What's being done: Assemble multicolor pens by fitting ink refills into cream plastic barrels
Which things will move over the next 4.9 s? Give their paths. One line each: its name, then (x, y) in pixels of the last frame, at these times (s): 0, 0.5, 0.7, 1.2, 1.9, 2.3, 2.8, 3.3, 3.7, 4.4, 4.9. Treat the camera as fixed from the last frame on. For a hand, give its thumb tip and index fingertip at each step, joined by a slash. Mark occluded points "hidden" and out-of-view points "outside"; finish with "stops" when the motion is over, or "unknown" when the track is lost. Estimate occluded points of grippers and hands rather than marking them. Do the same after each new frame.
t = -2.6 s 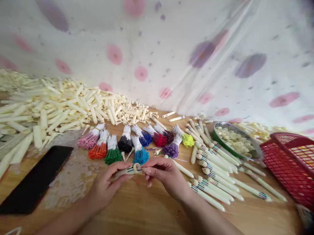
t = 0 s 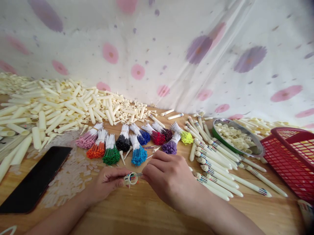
cream plastic pen barrel: (129, 179) (127, 180) (128, 182) (125, 184) (118, 187) (119, 187) (125, 178) (124, 176) (124, 179) (125, 183) (124, 178)
teal metal tweezers: (140, 175) (140, 179) (138, 178) (138, 182) (131, 179) (130, 179) (133, 180) (134, 179) (134, 180) (131, 187) (153, 175)
left hand: (129, 181)/(136, 177) (123, 184)/(130, 176) (124, 183)/(132, 180) (124, 186)/(125, 179) (118, 180)/(129, 189) (118, 179)/(128, 191) (121, 184)/(128, 174) (123, 181)/(126, 172) (124, 187)/(125, 176) (123, 186)/(125, 178) (122, 182)/(124, 173)
right hand: (145, 172)/(151, 181) (148, 175)/(151, 184) (146, 178)/(148, 184) (147, 177)/(149, 187) (142, 175)/(142, 180) (141, 174)/(147, 184) (142, 172)/(147, 181) (144, 178)/(147, 182) (145, 178)/(148, 184) (140, 185)/(146, 192) (158, 174)/(158, 174)

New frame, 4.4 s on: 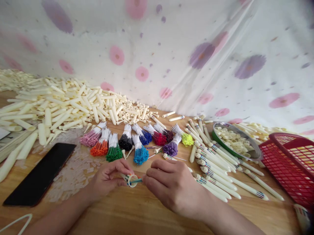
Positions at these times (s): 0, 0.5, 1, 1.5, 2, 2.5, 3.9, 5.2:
cream plastic pen barrel: (130, 180) (128, 175) (127, 163) (127, 164) (129, 172) (131, 176) (131, 170) (133, 174)
teal metal tweezers: (140, 181) (155, 174) (159, 177) stops
left hand: (127, 182)/(129, 175) (126, 179)/(128, 170) (128, 167)/(128, 160) (130, 169)/(129, 161) (132, 172)/(134, 165) (135, 168)/(137, 165) (134, 161)/(135, 158) (135, 179)/(139, 170)
right hand: (145, 181)/(150, 188) (159, 174)/(159, 173) (164, 137)/(165, 139) (155, 137)/(156, 140) (159, 141)/(161, 146) (157, 141)/(161, 142) (162, 143)/(163, 149) (174, 164)/(174, 169)

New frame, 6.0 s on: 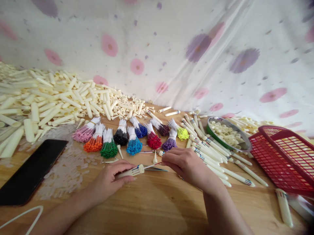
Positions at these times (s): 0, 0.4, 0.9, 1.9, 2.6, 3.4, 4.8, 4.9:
cream plastic pen barrel: (130, 172) (131, 174) (128, 169) (128, 173) (126, 170) (126, 174) (124, 179) (125, 179)
teal metal tweezers: (156, 170) hidden hidden hidden hidden (151, 165) (151, 171) (151, 171)
red-tipped ink refill: (152, 165) (147, 170) hidden hidden hidden hidden hidden hidden
left hand: (132, 176)/(137, 167) (133, 179)/(140, 169) (130, 173)/(132, 164) (132, 179)/(133, 170) (129, 171)/(131, 166) (124, 173)/(125, 170) (128, 174)/(134, 180) (128, 174)/(135, 179)
right hand: (163, 161)/(168, 168) (150, 171)/(152, 174) (143, 170)/(143, 171) (144, 171)/(138, 175) (139, 178)/(136, 174) (157, 165)/(157, 166) (154, 170)/(157, 175) (154, 169)/(159, 176)

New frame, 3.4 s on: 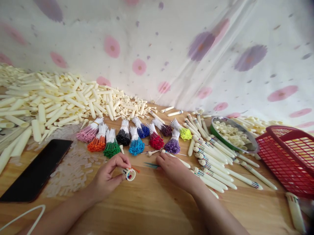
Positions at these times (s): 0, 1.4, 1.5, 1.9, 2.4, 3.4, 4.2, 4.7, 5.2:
cream plastic pen barrel: (128, 174) (127, 179) (127, 179) (129, 180) (133, 174) (133, 177) (134, 180) (134, 177) (133, 174)
teal metal tweezers: (154, 166) (154, 171) (153, 171) (155, 174) (155, 175) (152, 178) stops
left hand: (127, 173)/(128, 170) (130, 174)/(137, 180) (130, 174)/(137, 179) (132, 178)/(137, 181) (131, 179)/(135, 173) (134, 182)/(131, 175) (133, 185)/(131, 177) (133, 180)/(134, 175) (131, 175)/(132, 172)
right hand: (159, 166)/(159, 167) (156, 170)/(160, 175) (156, 169)/(161, 176) (157, 172)/(164, 179) (157, 172)/(161, 178) (161, 177)/(160, 184) (161, 179)/(160, 187) (161, 184)/(163, 193) (160, 181)/(162, 191)

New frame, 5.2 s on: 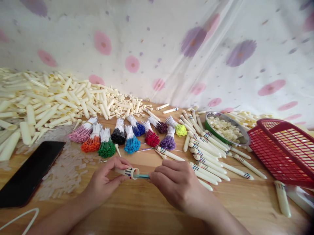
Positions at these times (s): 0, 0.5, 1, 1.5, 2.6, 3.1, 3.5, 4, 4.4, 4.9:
cream plastic pen barrel: (128, 172) (123, 173) (120, 167) (124, 168) (121, 163) (122, 164) (124, 165) stops
teal metal tweezers: (145, 176) (155, 159) (156, 161) stops
bundle of purple refills: (168, 140) (168, 140) (168, 140) (168, 140) (167, 140) (167, 140) (167, 141) (174, 141) (175, 146) (175, 146)
left hand: (126, 173)/(127, 170) (124, 172)/(121, 168) (115, 165)/(117, 167) (118, 166)/(122, 170) (127, 168)/(120, 163) (126, 169)/(120, 165) stops
right hand: (153, 178)/(156, 187) (157, 161)/(159, 160) (148, 178)/(142, 166) (140, 185)/(135, 173) (171, 131)/(174, 142) (167, 127)/(168, 125) (169, 135)/(172, 139) (176, 133)/(180, 134) (158, 128)/(158, 119) (169, 128)/(167, 129)

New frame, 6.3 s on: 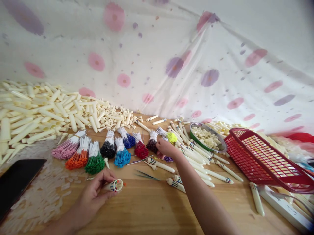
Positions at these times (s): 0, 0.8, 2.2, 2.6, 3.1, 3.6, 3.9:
cream plastic pen barrel: (115, 186) (112, 179) (120, 184) (120, 184) (118, 184) stops
brown-tipped ink refill: hidden (150, 150) (139, 178) hidden hidden hidden hidden
left hand: (116, 189)/(111, 187) (111, 182)/(109, 177) (115, 189)/(124, 176) (117, 190)/(126, 178) (117, 188)/(123, 178) (119, 191)/(125, 180) (117, 190)/(121, 178)

